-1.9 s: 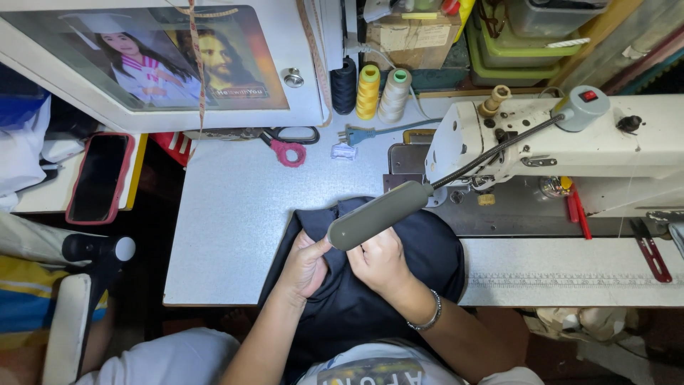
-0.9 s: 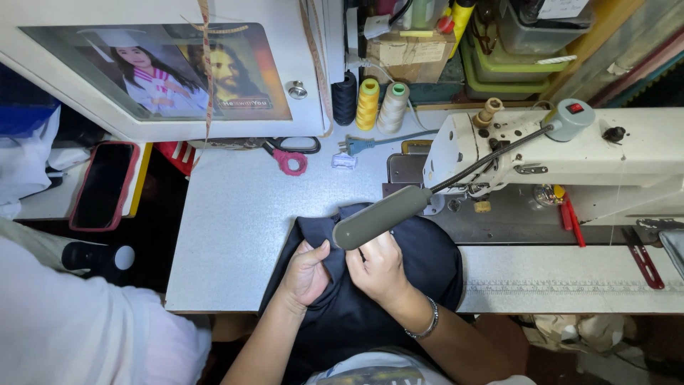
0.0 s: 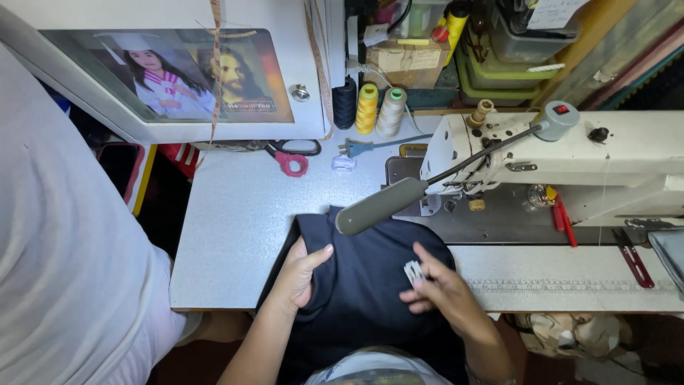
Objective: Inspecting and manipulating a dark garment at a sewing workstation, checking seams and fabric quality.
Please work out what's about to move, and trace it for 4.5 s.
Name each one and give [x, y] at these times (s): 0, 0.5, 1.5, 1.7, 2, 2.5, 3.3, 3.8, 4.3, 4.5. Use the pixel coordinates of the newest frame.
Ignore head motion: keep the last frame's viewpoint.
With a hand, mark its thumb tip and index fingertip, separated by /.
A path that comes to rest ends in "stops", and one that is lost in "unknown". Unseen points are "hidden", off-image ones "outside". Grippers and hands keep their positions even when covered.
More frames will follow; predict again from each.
dark navy garment: [358, 283] [305, 326] [352, 275] stops
left hand: [329, 244]/[330, 221] [285, 286]/[308, 265] [343, 213]/[338, 201] [343, 216]/[335, 202] [343, 219]/[333, 202] [343, 223]/[336, 205] [343, 224]/[335, 204] [343, 226]/[335, 205] stops
right hand: [411, 280]/[412, 289] [399, 327]/[394, 330] [359, 216]/[356, 216] [359, 219]/[356, 220] [361, 221]/[355, 220] [355, 218]/[348, 216] [356, 223]/[347, 220] [354, 221]/[347, 216] [355, 220]/[350, 210] [355, 224]/[346, 219]

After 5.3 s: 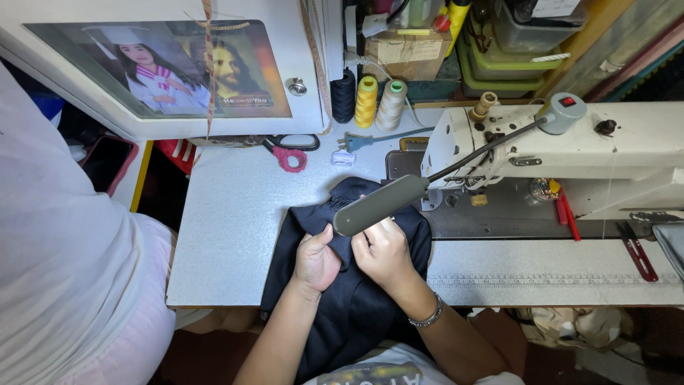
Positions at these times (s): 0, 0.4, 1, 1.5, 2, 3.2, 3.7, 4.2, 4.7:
left hand: [333, 224]/[336, 202] [332, 223]/[337, 202] [335, 228]/[331, 206] [332, 231]/[332, 206] [331, 233]/[334, 212] [335, 230]/[329, 204] [345, 237]/[338, 217] [341, 241]/[335, 219] [341, 239]/[334, 223]
right hand: [355, 222]/[348, 226] [357, 221]/[349, 225] [356, 235]/[361, 241] [354, 231]/[360, 242] [350, 229]/[355, 241] [359, 228]/[366, 237] [352, 238]/[359, 247] stops

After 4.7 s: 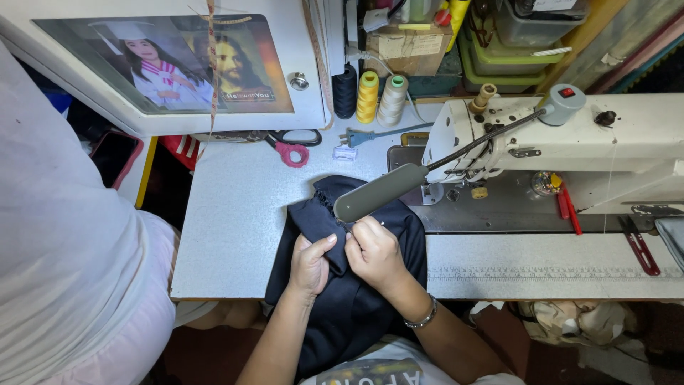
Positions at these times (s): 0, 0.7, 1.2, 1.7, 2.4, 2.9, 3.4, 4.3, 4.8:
dark navy garment: [344, 278] [343, 279] [343, 278] [343, 279] [344, 279] [343, 278] [344, 279] [346, 272] [360, 273]
razor blade: hidden hidden hidden hidden hidden [351, 229] hidden hidden [410, 282]
left hand: [341, 232]/[335, 216] [340, 232]/[335, 214] [340, 233]/[336, 215] [338, 234]/[336, 215] [335, 233]/[333, 214] [330, 234]/[336, 213] [324, 234]/[336, 213] [301, 216]/[312, 205] [335, 202]/[339, 188]
right hand: [350, 232]/[355, 242] [350, 233]/[355, 244] [352, 233]/[357, 243] [350, 233]/[355, 244] [350, 233]/[356, 244] [353, 234]/[360, 246] [346, 234]/[352, 243] [345, 315]/[360, 318] [418, 285]/[415, 290]

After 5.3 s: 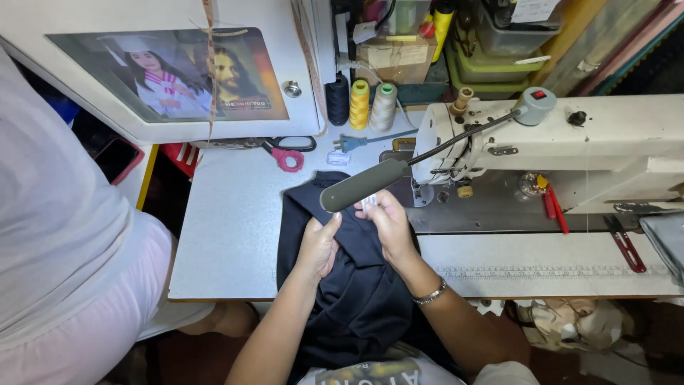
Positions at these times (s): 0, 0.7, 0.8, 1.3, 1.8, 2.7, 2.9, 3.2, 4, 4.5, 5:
dark navy garment: [351, 272] [351, 263] [350, 261] [348, 255] [349, 254] [349, 258] stops
right hand: [367, 204]/[365, 208] [358, 199]/[354, 199] [359, 206]/[356, 207] [359, 203]/[351, 203] [361, 206]/[350, 204] [354, 209]/[346, 202] [353, 209]/[347, 204] [359, 211]/[355, 213] [353, 205]/[350, 212] [363, 212]/[359, 215] [361, 216]/[357, 220]

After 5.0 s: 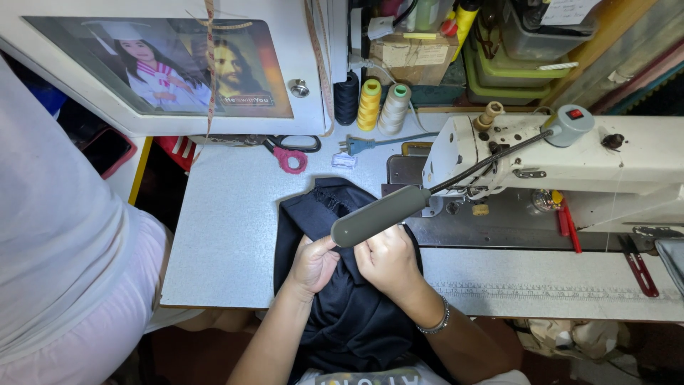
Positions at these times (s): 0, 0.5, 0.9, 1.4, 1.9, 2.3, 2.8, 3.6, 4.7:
dark navy garment: [351, 282] [358, 284] [353, 290] [314, 298] [296, 339] [365, 291] [359, 291] [353, 298] [355, 297]
razor blade: hidden [399, 238] [409, 289] [380, 283] [424, 278] [472, 272] [400, 235] [364, 263] [362, 270]
left hand: [341, 233]/[343, 213] [350, 243]/[350, 216] [326, 241]/[330, 215] [245, 303]/[270, 244] [281, 350]/[248, 244] [334, 259]/[336, 233] [319, 252]/[310, 234] [332, 252]/[333, 235] [339, 271]/[349, 246]
right hand: [365, 235]/[360, 238] [397, 249]/[393, 253] [408, 295]/[415, 306] [382, 289]/[392, 300] [409, 317]/[387, 310] [465, 281]/[453, 276] [399, 244]/[397, 248] [363, 267]/[367, 281] [370, 278]/[376, 291]

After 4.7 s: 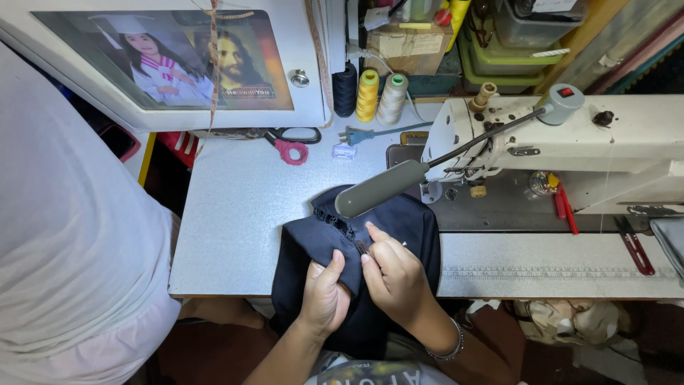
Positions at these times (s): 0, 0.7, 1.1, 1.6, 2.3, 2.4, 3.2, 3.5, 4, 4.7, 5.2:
razor blade: [361, 247] [356, 246] [358, 248] [365, 244] [374, 238] [379, 252] hidden hidden hidden hidden hidden
left hand: [340, 250]/[349, 227] [338, 249]/[351, 229] [334, 249]/[349, 229] [333, 248]/[349, 228] [349, 253]/[346, 231] [343, 249]/[343, 231] [330, 203]/[326, 188] [332, 211]/[327, 194] [331, 214]/[329, 199] [332, 217]/[333, 204] [331, 217]/[332, 205]
right hand: [369, 254]/[375, 267] [367, 253]/[375, 269] [368, 254]/[374, 266] [363, 253]/[373, 268] [376, 247]/[372, 251] [379, 256]/[370, 257] [353, 210]/[351, 217] [352, 219]/[349, 225] [346, 221]/[343, 223] stops

